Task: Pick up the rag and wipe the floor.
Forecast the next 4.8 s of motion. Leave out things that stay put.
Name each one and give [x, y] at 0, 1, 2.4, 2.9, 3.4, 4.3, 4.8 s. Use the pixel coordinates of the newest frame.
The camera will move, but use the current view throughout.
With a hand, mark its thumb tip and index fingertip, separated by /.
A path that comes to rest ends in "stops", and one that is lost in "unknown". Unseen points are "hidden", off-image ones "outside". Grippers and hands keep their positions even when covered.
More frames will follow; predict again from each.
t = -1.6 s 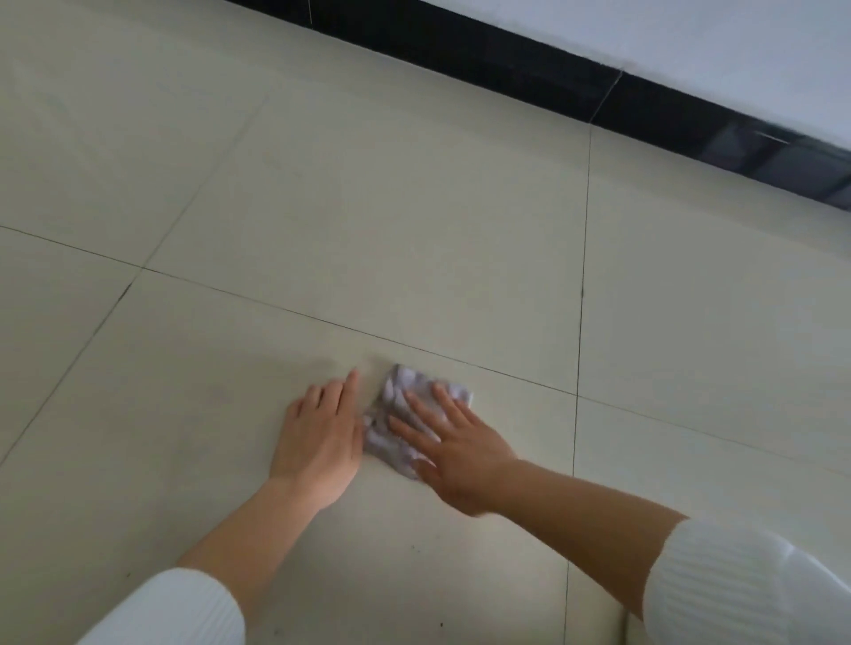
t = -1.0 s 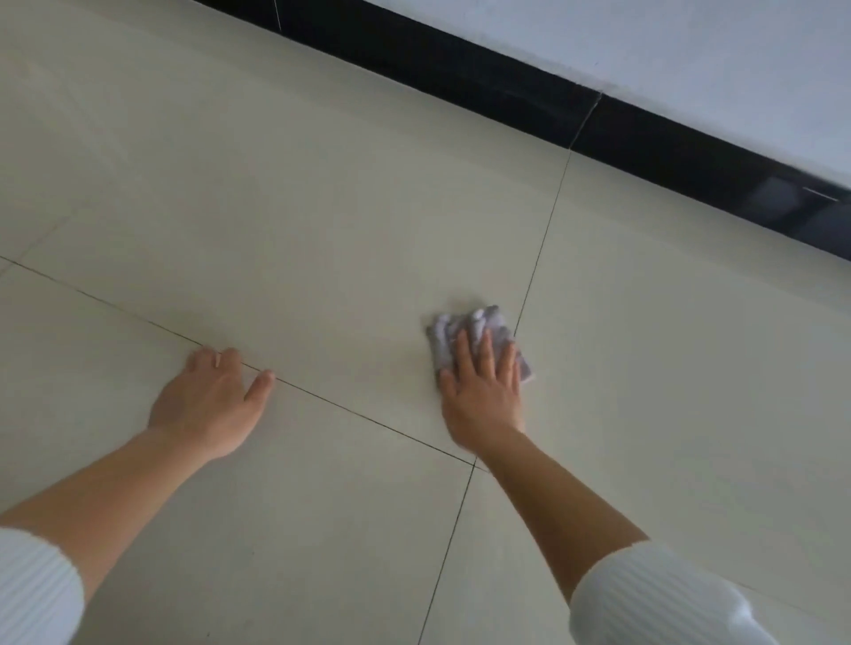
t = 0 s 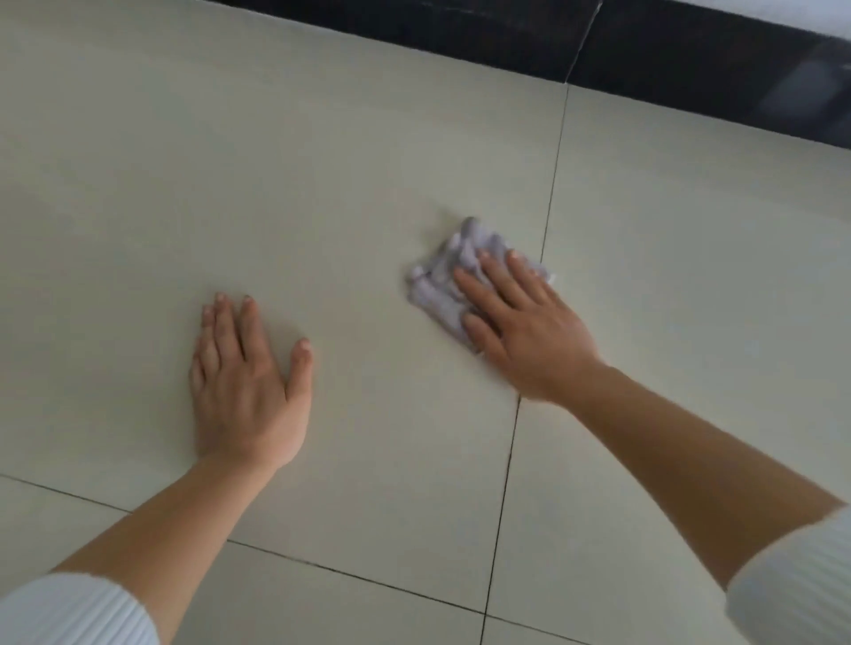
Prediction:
gray-purple rag: [475, 283] [608, 223] [128, 342] [136, 448] [252, 483] [155, 585] outside
left hand: [300, 344]/[242, 306] [296, 344]/[245, 306] outside/[4, 339] outside/[3, 343] outside outside outside
right hand: [467, 314]/[461, 268] [570, 235]/[598, 203] [103, 373]/[138, 315] [87, 468]/[147, 408] [207, 507]/[277, 451] [103, 604]/[183, 532] outside/[229, 615]

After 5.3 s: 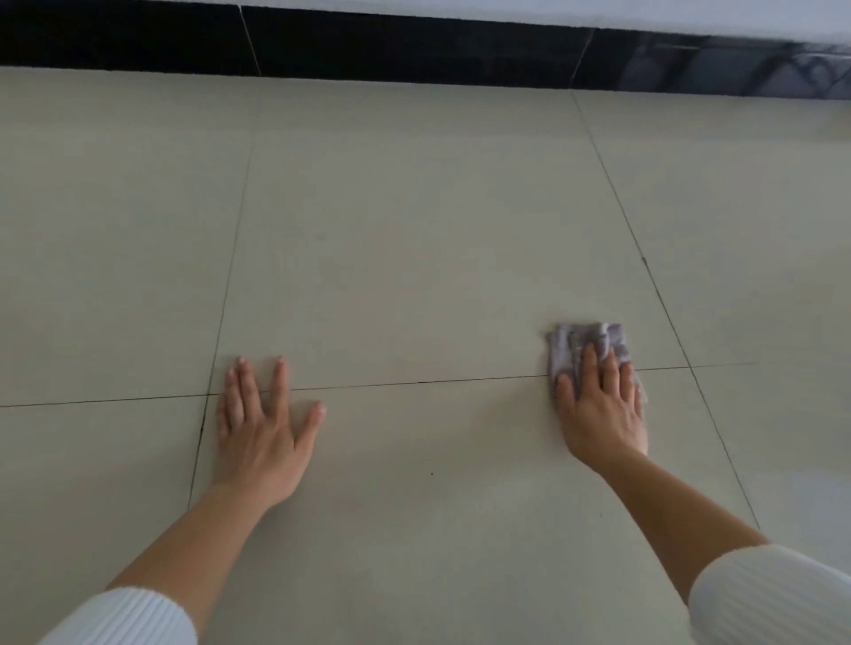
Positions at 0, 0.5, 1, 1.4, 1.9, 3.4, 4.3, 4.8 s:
gray-purple rag: [593, 364] [369, 402] [484, 248] [370, 247] [284, 262] [348, 335] [396, 421] [431, 325]
left hand: [316, 401]/[272, 354] [284, 379]/[260, 341] [226, 317]/[194, 296] [227, 319]/[196, 300] [227, 320]/[195, 300] [224, 322]/[194, 299] [282, 468]/[248, 413] [112, 435]/[81, 387]
right hand: [566, 373]/[594, 342] [379, 434]/[363, 396] [457, 259]/[475, 230] [374, 268]/[369, 230] [283, 281]/[269, 253] [352, 364]/[327, 337] [389, 479]/[360, 435] [412, 343]/[427, 305]

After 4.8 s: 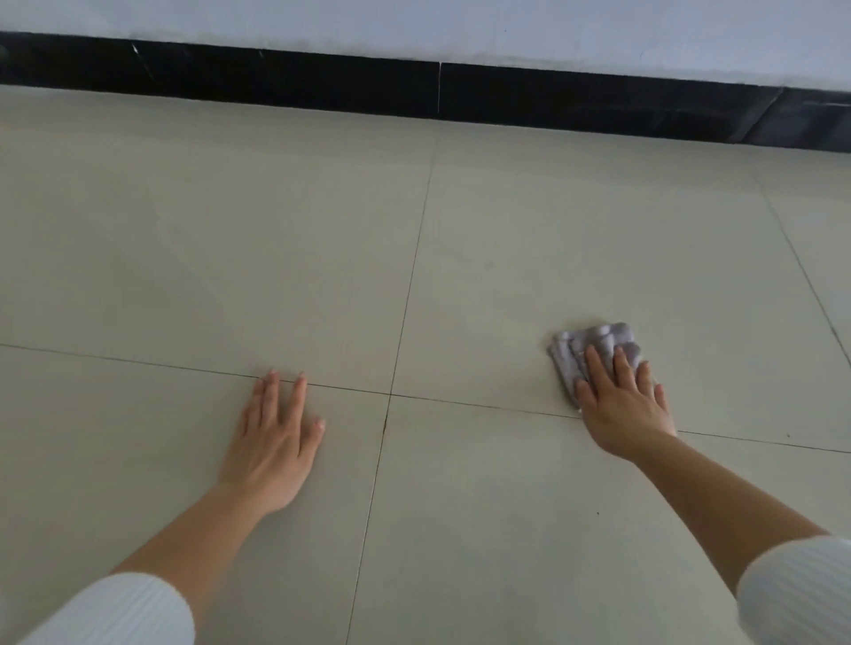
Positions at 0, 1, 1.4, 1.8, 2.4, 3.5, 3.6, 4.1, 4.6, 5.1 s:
gray-purple rag: [598, 363] [626, 475] [336, 486] [512, 475] [317, 456] [519, 262] [488, 250] [461, 222] [314, 207] [456, 231]
left hand: [316, 414]/[295, 369] [283, 405]/[275, 369] [272, 445]/[268, 400] [247, 456]/[246, 409] [219, 428]/[222, 386] [291, 307]/[279, 283] stops
right hand: [580, 378]/[592, 343] [587, 476]/[639, 462] [304, 522]/[328, 462] [484, 491]/[526, 450] [321, 483]/[321, 438] [495, 269]/[514, 250] [463, 257]/[478, 235] [443, 235]/[459, 213] [299, 224]/[295, 202] [436, 245]/[456, 222]

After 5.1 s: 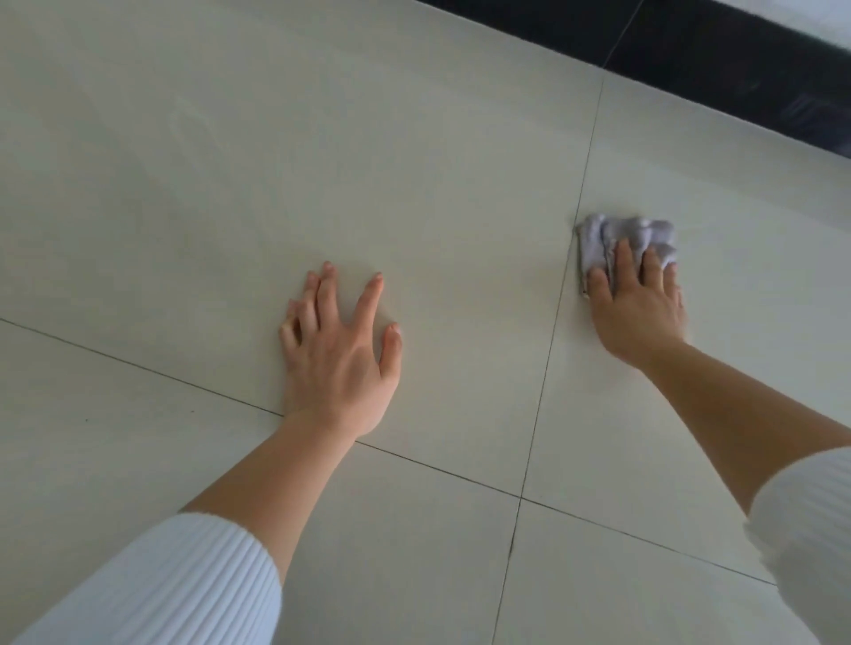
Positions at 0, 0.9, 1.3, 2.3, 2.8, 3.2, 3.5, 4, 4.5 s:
gray-purple rag: [628, 257] [768, 547] outside [357, 518] [319, 322] [398, 300] [388, 328] [433, 181] [158, 140]
left hand: [387, 325]/[372, 277] outside/[368, 547] outside/[272, 567] [103, 546]/[91, 431] [81, 330]/[58, 263] [118, 275]/[134, 230] [116, 273]/[134, 235] [124, 272]/[137, 233] [125, 272]/[135, 232]
right hand: [596, 270]/[622, 240] [762, 581]/[762, 502] outside [340, 576]/[365, 488] [277, 351]/[298, 295] [371, 329]/[406, 286] [346, 327]/[395, 302] [405, 185]/[425, 157] [162, 156]/[155, 125]

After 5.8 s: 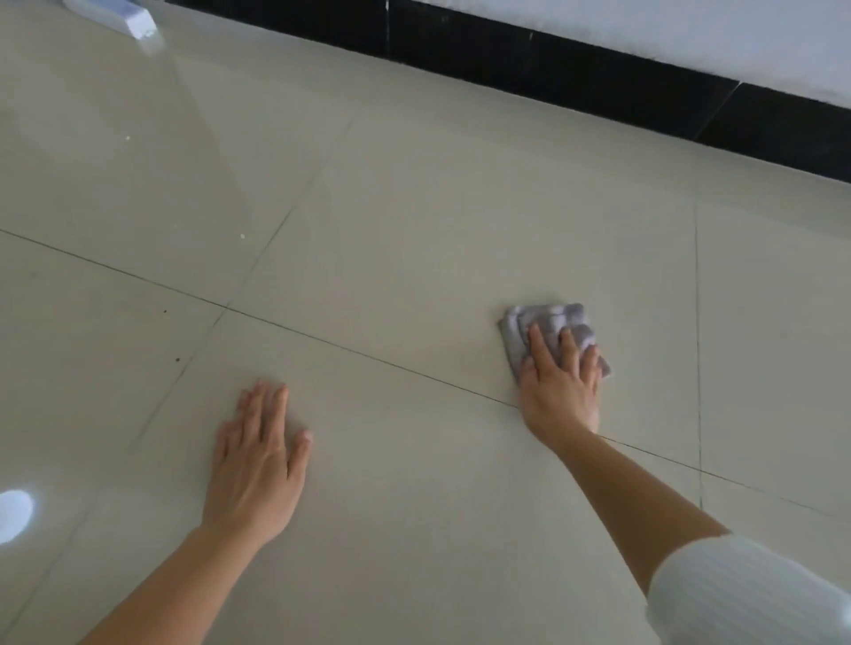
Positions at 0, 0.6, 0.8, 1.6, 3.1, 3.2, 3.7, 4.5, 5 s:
gray-purple rag: [552, 344] [558, 410] [583, 436] [636, 449] [316, 491] [339, 527] hidden hidden hidden
left hand: [300, 429]/[275, 391] [286, 472]/[264, 424] [283, 472]/[263, 422] [284, 488]/[260, 443] [213, 473]/[159, 444] [241, 513]/[191, 478] unknown
right hand: [528, 353]/[535, 320] [558, 437]/[560, 393] [566, 464]/[570, 411] [604, 459]/[620, 417] [339, 531]/[316, 503] [357, 555]/[329, 534] unknown

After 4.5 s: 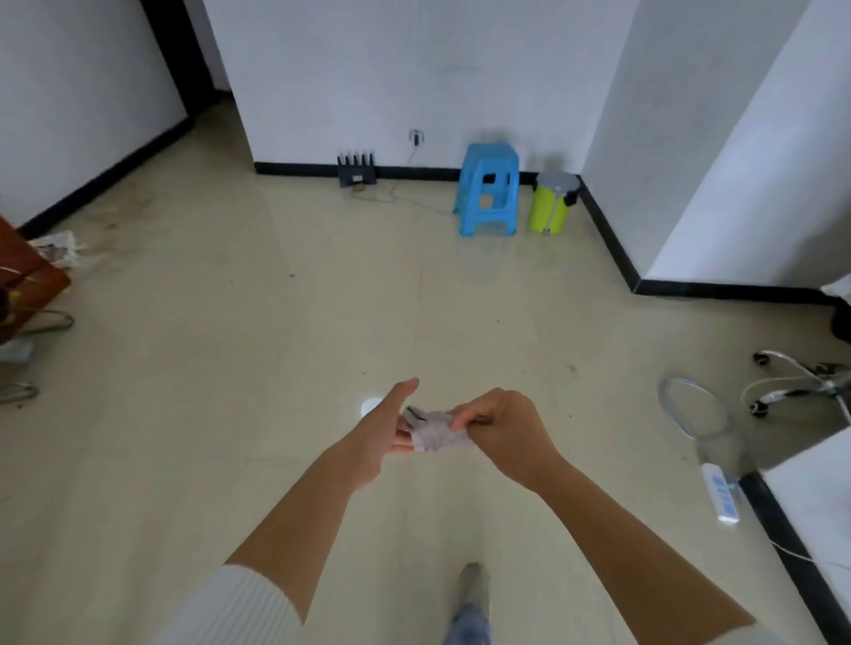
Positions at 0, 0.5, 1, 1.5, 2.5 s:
gray-purple rag: [436, 430] [452, 205] [444, 131] [494, 89] [493, 126]
left hand: [423, 389]/[437, 426] [443, 201]/[445, 206] [434, 127]/[434, 131] [469, 101]/[471, 100] [479, 132]/[475, 133]
right hand: [476, 430]/[451, 434] [474, 226]/[468, 202] [452, 133]/[457, 128] [495, 84]/[495, 83] [496, 127]/[496, 123]

